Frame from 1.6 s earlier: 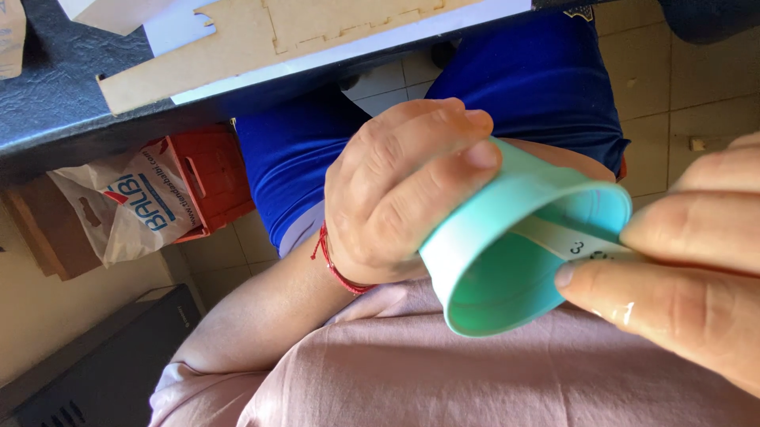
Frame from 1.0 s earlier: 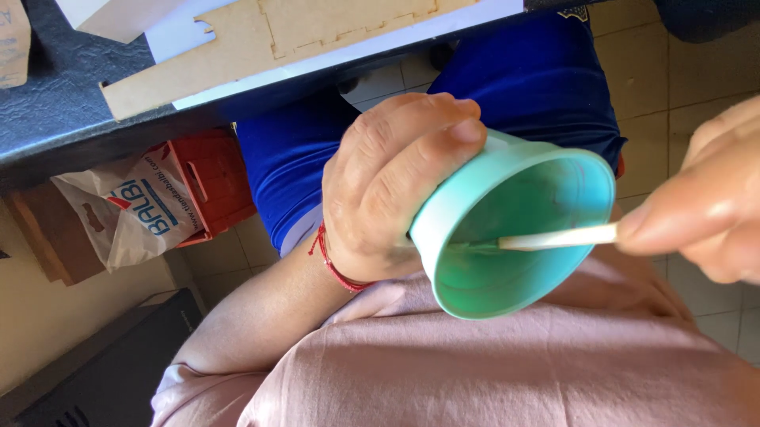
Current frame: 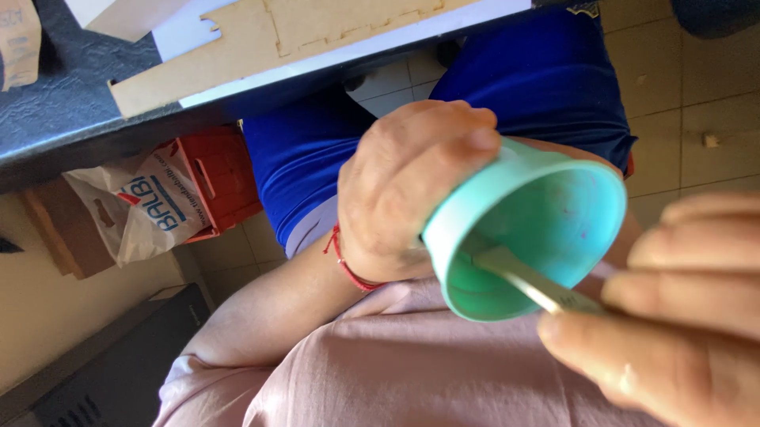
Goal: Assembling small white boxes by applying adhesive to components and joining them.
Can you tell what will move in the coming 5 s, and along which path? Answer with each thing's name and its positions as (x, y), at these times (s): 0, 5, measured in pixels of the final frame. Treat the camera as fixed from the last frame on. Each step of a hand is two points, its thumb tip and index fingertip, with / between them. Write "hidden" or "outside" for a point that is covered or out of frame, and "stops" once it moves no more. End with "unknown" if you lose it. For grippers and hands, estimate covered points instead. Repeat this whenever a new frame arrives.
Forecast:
left hand: (474, 190)/(476, 145) (475, 170)/(479, 142)

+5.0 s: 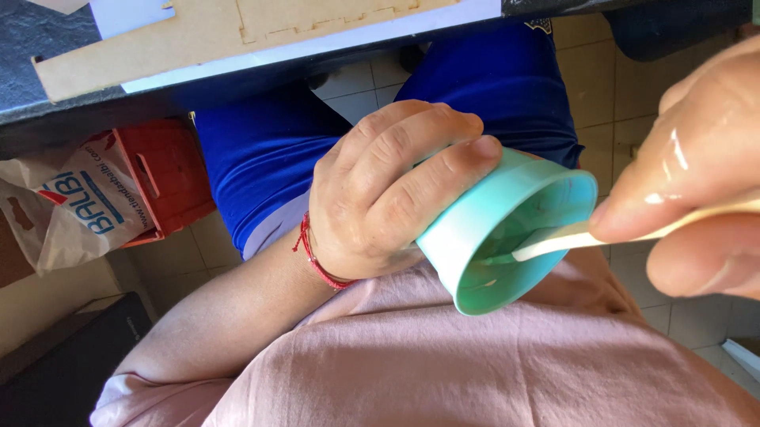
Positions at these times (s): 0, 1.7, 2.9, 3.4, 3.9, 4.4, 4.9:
mint green plastic cup: (511, 231) (493, 210) (478, 235) (485, 241) (484, 243) (520, 184) outside
flat paintbrush with pale handle: hidden (592, 201) (543, 200) (520, 231) (506, 259) outside outside
left hand: (474, 172)/(483, 144) (480, 226)/(457, 113) (468, 308)/(466, 130) (470, 285)/(457, 137) (464, 267)/(462, 140) (554, 230)/(543, 122) (724, 109)/outside

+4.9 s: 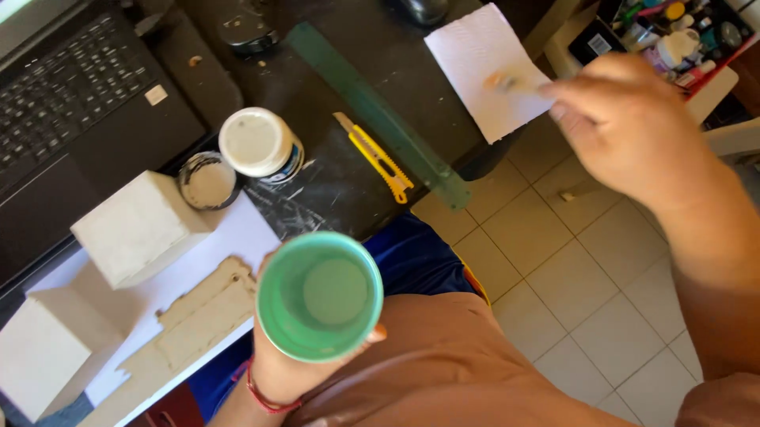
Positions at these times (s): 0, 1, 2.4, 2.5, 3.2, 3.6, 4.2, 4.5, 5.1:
mint green plastic cup: (319, 297) (363, 8) (374, 3) stops
flat paintbrush with pale handle: (522, 87) (544, 105) (518, 98) (518, 98) (515, 107) (515, 108) (547, 104) (532, 107) (525, 103)
white paper towel: (487, 71) (487, 71) (498, 66) (499, 65) (523, 63) (535, 75) (524, 77) (526, 77) (520, 76)
left hand: (381, 337)/(317, 255) (397, 20)/outside (446, 65)/(434, 68) (448, 63)/(435, 61) (483, 59)/(475, 43) (495, 76)/(522, 49) (482, 68)/(509, 48) (469, 77)/(516, 51) (474, 72)/(510, 33)
right hand: (558, 105)/(541, 88) (595, 119)/(578, 101) (542, 130)/(529, 110) (541, 130)/(529, 110) (538, 138)/(526, 117) (537, 140)/(526, 116) (582, 119)/(558, 113) (564, 113)/(541, 115) (549, 130)/(536, 108)

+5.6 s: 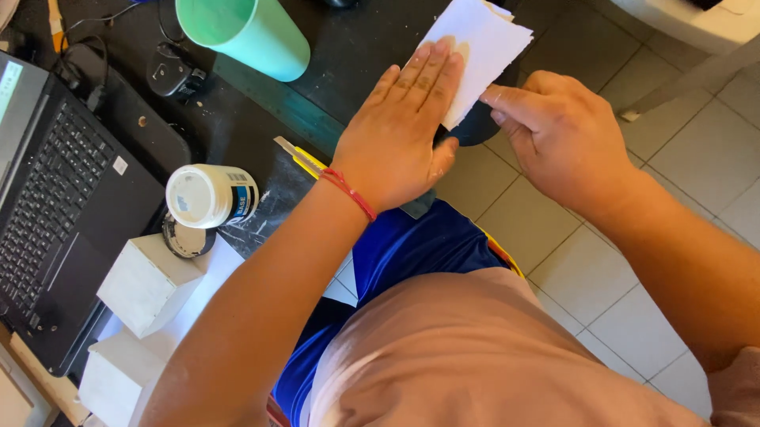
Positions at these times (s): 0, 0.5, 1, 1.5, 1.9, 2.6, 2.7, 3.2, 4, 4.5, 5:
flat paintbrush with pale handle: (487, 95) (485, 100) (485, 96) (475, 88) (465, 79) (471, 88) (473, 89) (509, 108) (434, 248) (391, 312) (306, 407)
white paper towel: (477, 50) (479, 54) (479, 52) (469, 46) (454, 47) (461, 49) (463, 44) (462, 44) (441, 60) stops
left hand: (447, 140)/(458, 59) (457, 149)/(457, 59) (482, 157)/(456, 55) (470, 151)/(451, 51) (403, 37)/outside (418, 106)/(450, 61) (418, 106)/(450, 61) (424, 115)/(453, 60) (344, 350)/(382, 286) outside/(275, 397) outside
right hand: (506, 113)/(486, 100) (501, 114)/(487, 99) (500, 114)/(486, 100) (496, 100)/(480, 88) (501, 110)/(476, 90) (508, 112)/(482, 93) (512, 115)/(486, 94) (559, 137)/(537, 124) (464, 268)/(452, 269) (395, 354)/(392, 326) outside

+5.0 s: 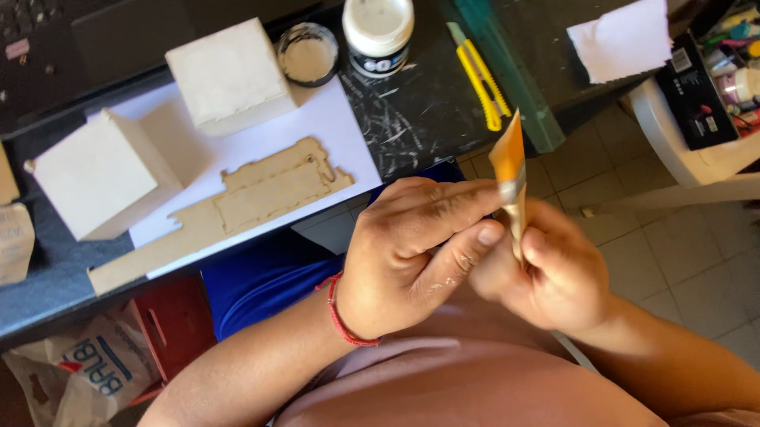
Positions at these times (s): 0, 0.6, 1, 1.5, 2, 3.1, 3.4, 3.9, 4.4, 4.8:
flat paintbrush with pale handle: (515, 208) (495, 252) (461, 284) (449, 293) (431, 288) (375, 129) (387, 113) (377, 98) (392, 98) (684, 30)
left hand: (493, 234)/(506, 192) (463, 282)/(488, 281) (429, 302)/(450, 307) (414, 335)/(421, 350) (278, 342)/(294, 357) (143, 202)/(61, 133) (125, 179)/(58, 140) (227, 222)/(202, 191) (231, 237)/(206, 196) (238, 229)/(209, 197)
right hand: (527, 243)/(509, 254) (509, 278)/(491, 320) (466, 300)/(470, 317) (478, 313)/(478, 302) (395, 333)/(409, 355) (385, 133)/(381, 118) (392, 114)/(391, 103) (383, 96)/(379, 86) (405, 95)/(400, 84) (689, 41)/(680, 32)

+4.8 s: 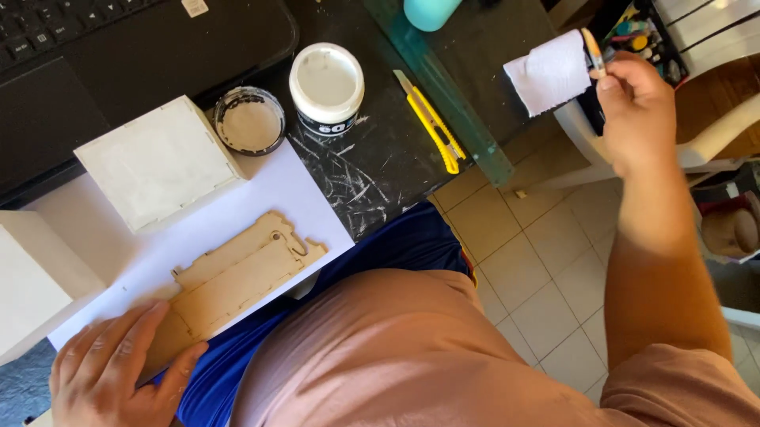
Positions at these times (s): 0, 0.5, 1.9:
flat paintbrush with pale handle: (598, 66) (533, 21) hidden
white paper towel: (550, 72) (497, 46) hidden
yellow utility knife: (432, 125) (432, 125) (467, 127)
left hand: (200, 329)/(158, 305) (194, 332)/(154, 302) (191, 356)/(179, 342)
right hand: (604, 76)/(596, 68) (542, 21)/(538, 15) (472, 135)/(472, 127)

